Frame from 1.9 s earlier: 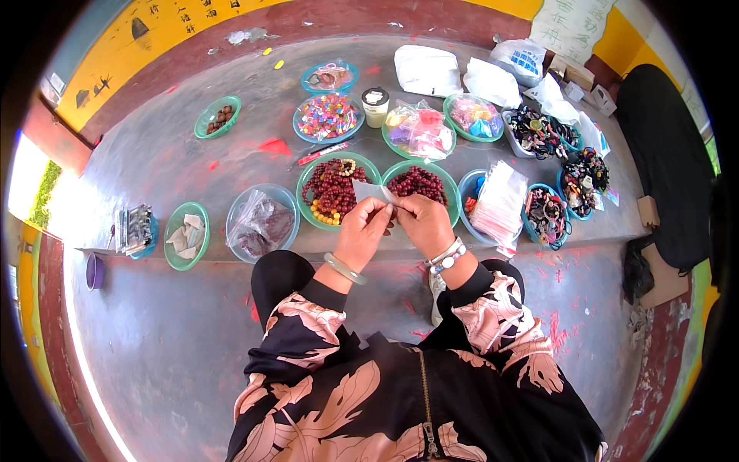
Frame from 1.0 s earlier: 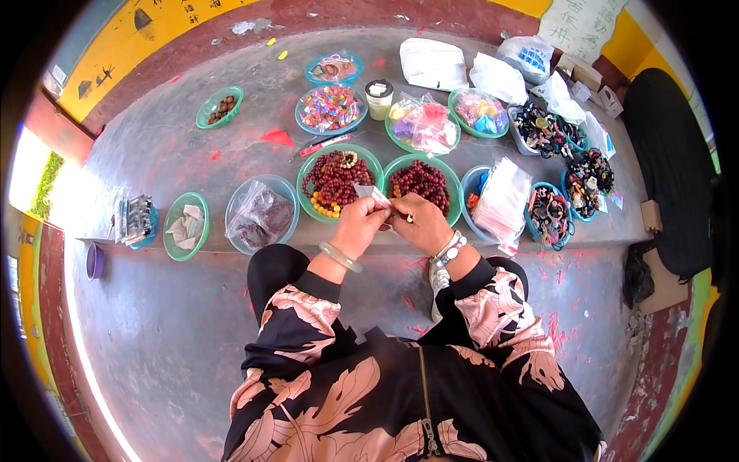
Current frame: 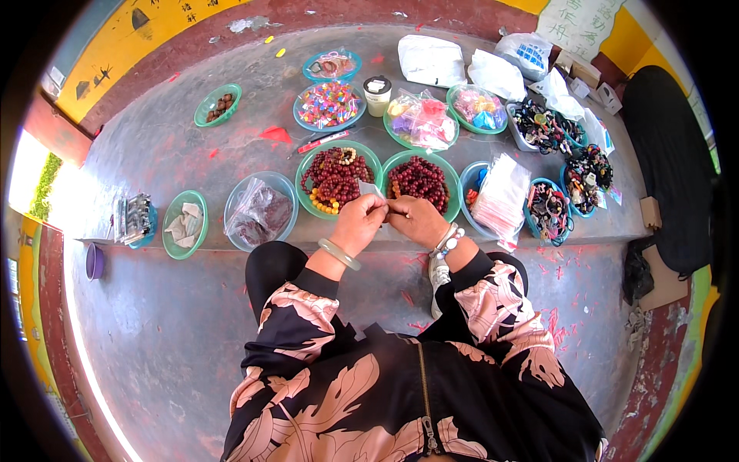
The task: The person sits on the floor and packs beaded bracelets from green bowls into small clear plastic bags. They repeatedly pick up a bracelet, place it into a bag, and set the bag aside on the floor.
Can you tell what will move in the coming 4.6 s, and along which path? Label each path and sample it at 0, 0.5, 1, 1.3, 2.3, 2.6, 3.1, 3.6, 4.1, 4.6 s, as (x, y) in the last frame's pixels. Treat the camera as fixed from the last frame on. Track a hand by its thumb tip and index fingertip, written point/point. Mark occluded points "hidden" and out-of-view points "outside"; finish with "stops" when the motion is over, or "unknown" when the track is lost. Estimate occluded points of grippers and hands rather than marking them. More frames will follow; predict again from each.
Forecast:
small clear plastic bag: (373, 194) (385, 202) (382, 207) (383, 219) (388, 196) (395, 200) (392, 217) (376, 208) (379, 222) (383, 216)
left hand: (386, 209)/(383, 209) (384, 212)/(386, 214) (362, 207)/(357, 199) (374, 202)/(374, 192) (391, 220)/(388, 218) (387, 222)/(385, 218) (385, 225)/(384, 225) (353, 194)/(352, 197) (355, 209)/(352, 212) (358, 206)/(356, 208)
right hand: (387, 216)/(387, 213) (398, 204)/(397, 208) (396, 210)/(396, 196) (402, 212)/(401, 198) (378, 218)/(369, 194) (382, 223)/(375, 204) (394, 250)/(388, 244) (433, 175)/(425, 166) (439, 202)/(433, 195) (434, 170)/(433, 169)

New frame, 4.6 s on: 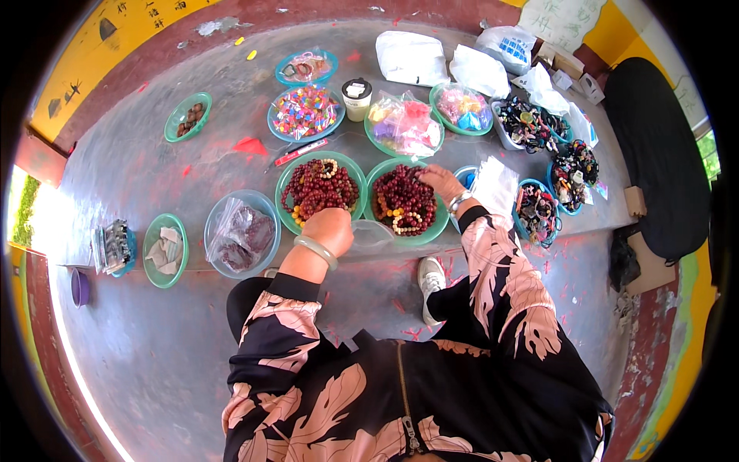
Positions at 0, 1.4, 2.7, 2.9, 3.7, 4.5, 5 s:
small clear plastic bag: (369, 236) (374, 232) (356, 223) (350, 224) (357, 227) (371, 226) (368, 230)
dark red bead bracelet: (416, 185) (379, 239) (350, 230) (345, 231) (350, 234) (366, 235) hidden
dark red bead bracelet: hidden hidden hidden hidden (414, 207) (418, 220) (381, 223)
left hand: (343, 228)/(341, 229) (363, 232)/(365, 233) (329, 217)/(326, 224) (324, 217)/(321, 224) (333, 219)/(328, 226) (349, 219)/(343, 222) (358, 220)/(353, 224)
right hand: (419, 180)/(418, 179) (381, 249)/(381, 240) (400, 191)/(397, 186) (409, 206)/(407, 205) (418, 196)/(423, 196) (418, 193)/(407, 193) (383, 227)/(373, 215)

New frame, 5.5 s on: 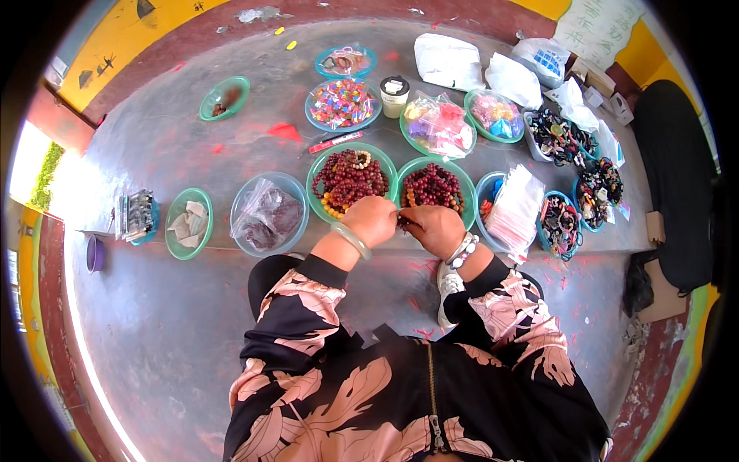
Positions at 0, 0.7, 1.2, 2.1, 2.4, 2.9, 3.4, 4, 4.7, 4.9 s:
small clear plastic bag: (401, 222) (401, 220) (401, 208) (401, 204) (404, 197) (402, 205) (403, 206) (415, 213) (427, 190) (421, 185)
dark red bead bracelet: hidden hidden hidden hidden hidden hidden hidden (399, 236) (420, 227) (415, 222)
dark red bead bracelet: (406, 222) (405, 219) (404, 211) (403, 202) (407, 195) (405, 203) (403, 205) (412, 230) (427, 210) (421, 206)
left hand: (395, 213)/(389, 218) (395, 211)/(388, 216) (390, 202)/(384, 208) (395, 200)/(388, 207) (390, 192)/(381, 200) (389, 193)/(386, 193) (384, 193)/(378, 199) (386, 192)/(398, 185) (415, 201)/(424, 194) (412, 195)/(420, 191)
right hand: (409, 226)/(404, 215) (411, 222)/(406, 215) (423, 209)/(415, 201) (420, 214)/(408, 204) (429, 202)/(422, 184) (422, 200)/(417, 197) (434, 198)/(431, 194) (455, 179)/(443, 183) (484, 160)/(455, 158) (445, 183)/(429, 179)

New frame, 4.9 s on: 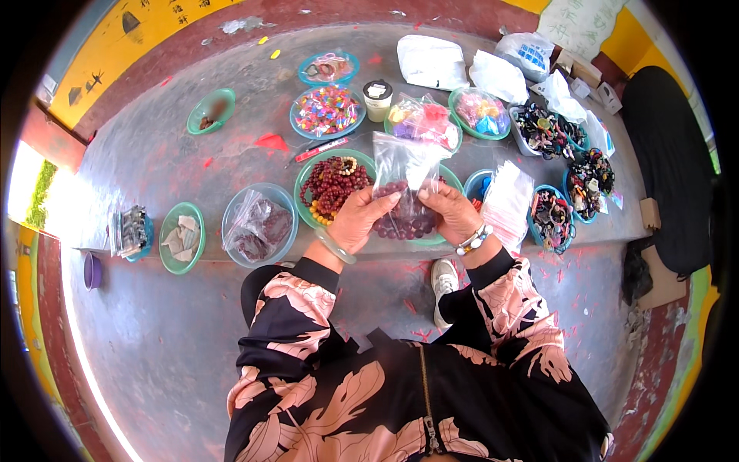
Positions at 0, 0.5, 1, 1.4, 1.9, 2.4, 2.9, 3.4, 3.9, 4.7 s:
small clear plastic bag: (405, 188) (418, 206) (410, 208) (415, 200) (383, 186) (250, 222) (251, 222) (249, 221) (254, 218) (256, 223)
dark red bead bracelet: (401, 225) (403, 237) (403, 223) (414, 217) (378, 222) hidden hidden hidden hidden hidden
dark red bead bracelet: (406, 209) (414, 225) (412, 218) (420, 211) (384, 211) hidden hidden hidden hidden hidden
left hand: (396, 199)/(405, 194) (406, 221)/(413, 211) (391, 194)/(396, 191) (402, 205)/(409, 197) (372, 201)/(374, 195) (253, 222)/(254, 221) (246, 236)/(233, 234) (267, 234)/(247, 229) (269, 229)/(249, 226) (349, 208)/(345, 206)
right hand: (429, 185)/(413, 181) (450, 170)/(439, 168) (435, 185)/(425, 184) (454, 173)/(441, 178) (467, 158)/(445, 162) (442, 162)/(425, 171) (423, 169)/(410, 179) (416, 177)/(405, 186) (414, 182)/(404, 190) (543, 167)/(536, 173)

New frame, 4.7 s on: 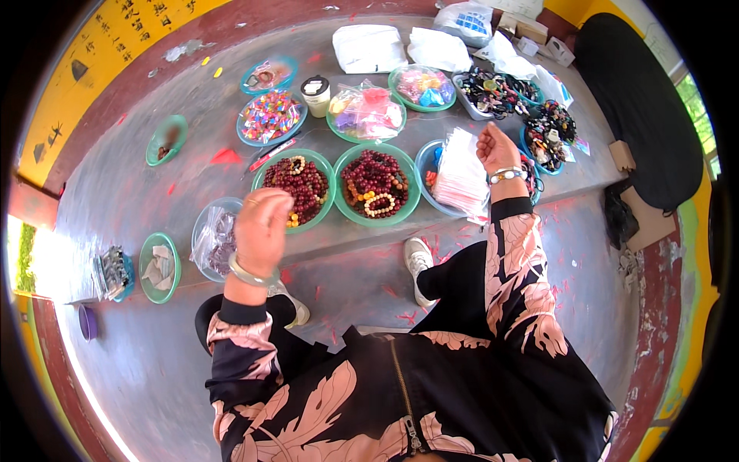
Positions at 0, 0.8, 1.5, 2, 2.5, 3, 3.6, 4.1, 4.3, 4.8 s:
small clear plastic bag: hidden hidden (466, 158) (452, 131) (335, 193) stops
left hand: (289, 203)/(286, 202) (332, 219)/(330, 217) (337, 223)/(335, 219) (339, 222)/(333, 224) (345, 206)/(341, 215) (340, 205)/(337, 207) stops
right hand: (489, 124)/(483, 132) (469, 182)/(467, 176) (472, 166)/(473, 166) (458, 131)/(459, 133) (348, 215)/(353, 216) (346, 214)/(338, 201) (345, 217)/(335, 206) stops

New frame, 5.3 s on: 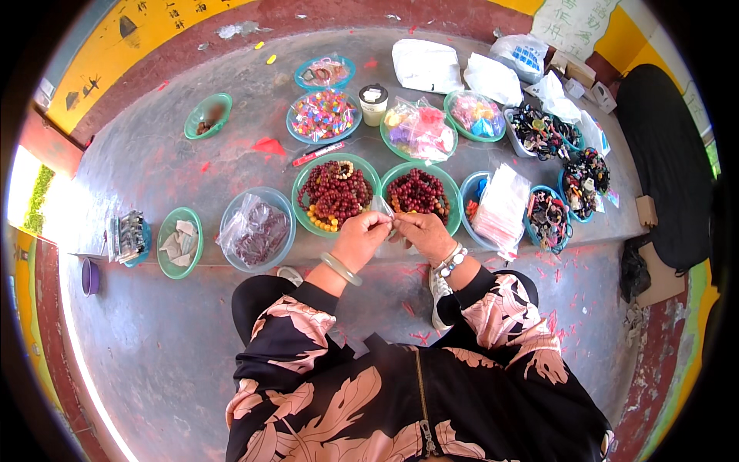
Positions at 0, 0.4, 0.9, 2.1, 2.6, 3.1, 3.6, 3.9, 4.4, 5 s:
small clear plastic bag: (382, 211) (394, 219) (399, 208) (392, 226) (386, 243) (389, 246) stops
dark red bead bracelet: hidden hidden hidden hidden hidden hidden hidden (422, 190) (427, 190) (401, 221)
left hand: (387, 225)/(388, 223) (384, 227)/(385, 229) (389, 232)/(376, 224) (369, 220)/(368, 222) (373, 228)/(369, 230) (365, 237)/(364, 236) (363, 240)/(360, 243) (364, 236)/(358, 242) (365, 238)/(360, 243) (368, 239)/(365, 241)
right hand: (397, 224)/(388, 222) (406, 217)/(405, 213) (411, 215)/(414, 213) (404, 225)/(406, 212) (395, 276)/(394, 274) (406, 237)/(399, 232) (438, 195)/(441, 184) (426, 197)/(432, 186) (433, 180)/(437, 178) (421, 215)/(414, 206)

